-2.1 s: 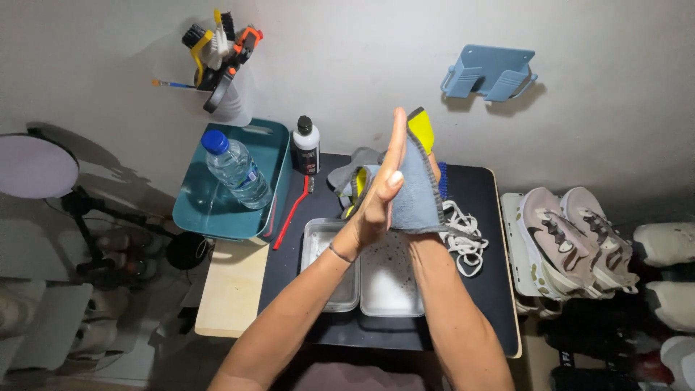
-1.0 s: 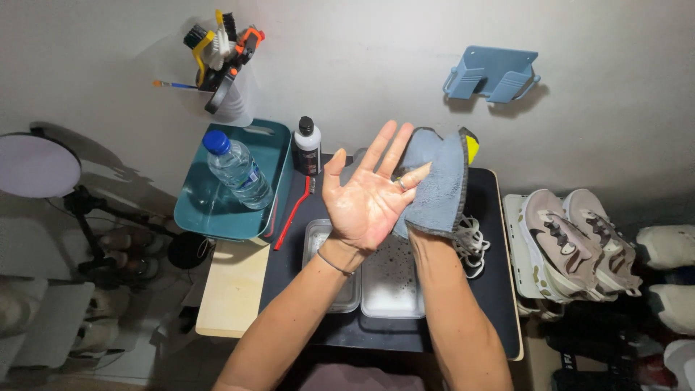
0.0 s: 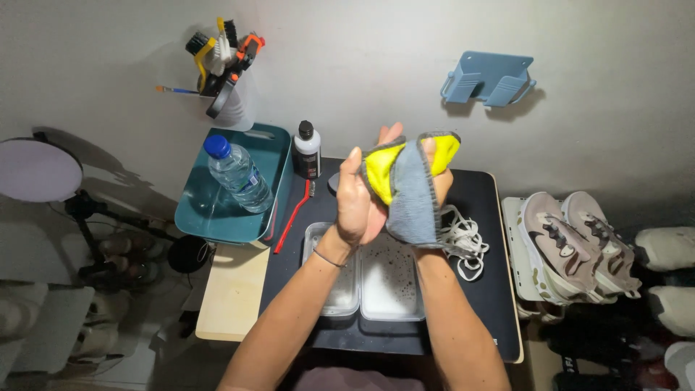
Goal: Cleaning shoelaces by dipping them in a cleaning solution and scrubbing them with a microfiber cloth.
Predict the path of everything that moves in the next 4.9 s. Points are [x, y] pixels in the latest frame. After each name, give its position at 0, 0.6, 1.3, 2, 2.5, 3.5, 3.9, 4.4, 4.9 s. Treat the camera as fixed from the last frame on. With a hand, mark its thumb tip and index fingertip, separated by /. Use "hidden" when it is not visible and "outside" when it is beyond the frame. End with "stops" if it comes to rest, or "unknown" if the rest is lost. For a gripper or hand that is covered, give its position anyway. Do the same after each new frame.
grey and yellow microfiber cloth: [410, 182] [401, 196] [413, 176] [409, 190] [424, 163] [389, 151] [394, 168] [364, 156] [391, 157]
left hand: [356, 151]/[390, 124] [406, 164]/[366, 123] [405, 174]/[388, 117] [345, 158]/[379, 128] [358, 151]/[354, 110] [373, 146]/[382, 148] [387, 170]/[385, 171] [379, 151]/[387, 146] [378, 152]/[383, 164]
right hand: [419, 158]/[422, 165] [385, 151]/[380, 155] [400, 158]/[402, 159] [406, 145]/[404, 147] [408, 140]/[412, 146] [455, 154]/[416, 110] [368, 188]/[379, 119] [365, 211]/[365, 155] [371, 222]/[373, 164]

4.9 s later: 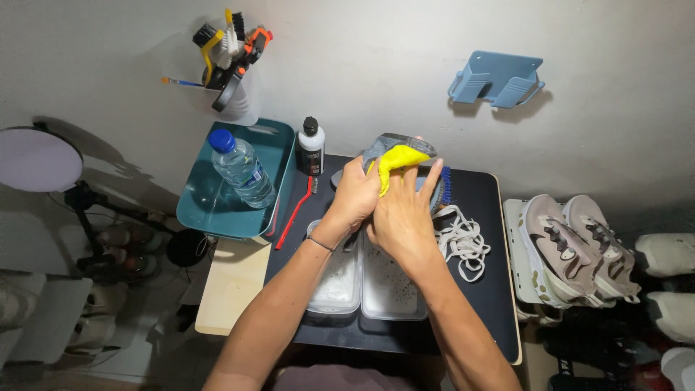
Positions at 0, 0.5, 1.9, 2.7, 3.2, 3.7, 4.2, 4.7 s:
grey and yellow microfiber cloth: [397, 157] [394, 152] [420, 192] [400, 192] [407, 189] [380, 169] [356, 169] [360, 179]
left hand: [385, 153]/[389, 165] [376, 153]/[382, 166] [348, 155]/[425, 167] [353, 152]/[393, 111] [400, 170]/[426, 126] [361, 178]/[356, 140] [350, 188]/[352, 171] [319, 251]/[324, 230]
right hand: [375, 222]/[380, 165] [374, 224]/[371, 181] [441, 142]/[419, 174] [411, 150]/[393, 171] [404, 157]/[399, 167] [368, 157]/[390, 157] [372, 188]/[358, 170] [424, 265]/[415, 258]

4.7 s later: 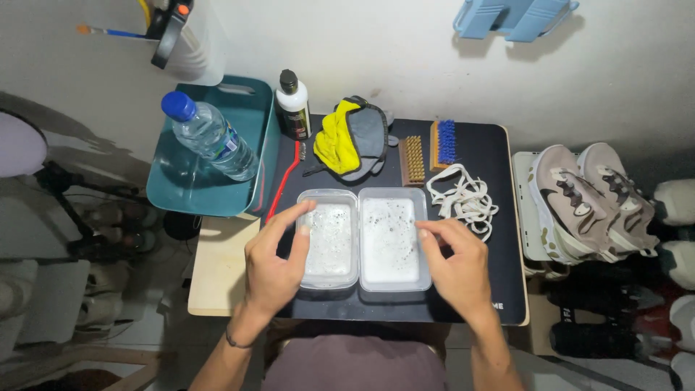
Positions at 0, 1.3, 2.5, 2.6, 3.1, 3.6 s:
bundle of white shoelaces: [464, 201] [443, 246] [460, 230] stops
left hand: [306, 227]/[311, 203] [286, 255]/[286, 230] [289, 244]/[279, 217] [282, 241]/[271, 212] [282, 235]/[279, 203] [271, 240]/[274, 197]
right hand: [426, 233]/[415, 225] [447, 243]/[442, 233] [467, 253]/[461, 246] [463, 255]/[454, 245] [448, 229]/[441, 227] [508, 203]/[467, 164]

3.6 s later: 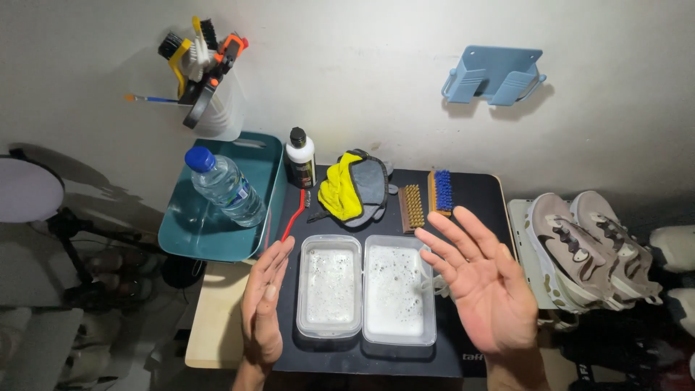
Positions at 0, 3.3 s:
left hand: [276, 287]/[280, 245] outside

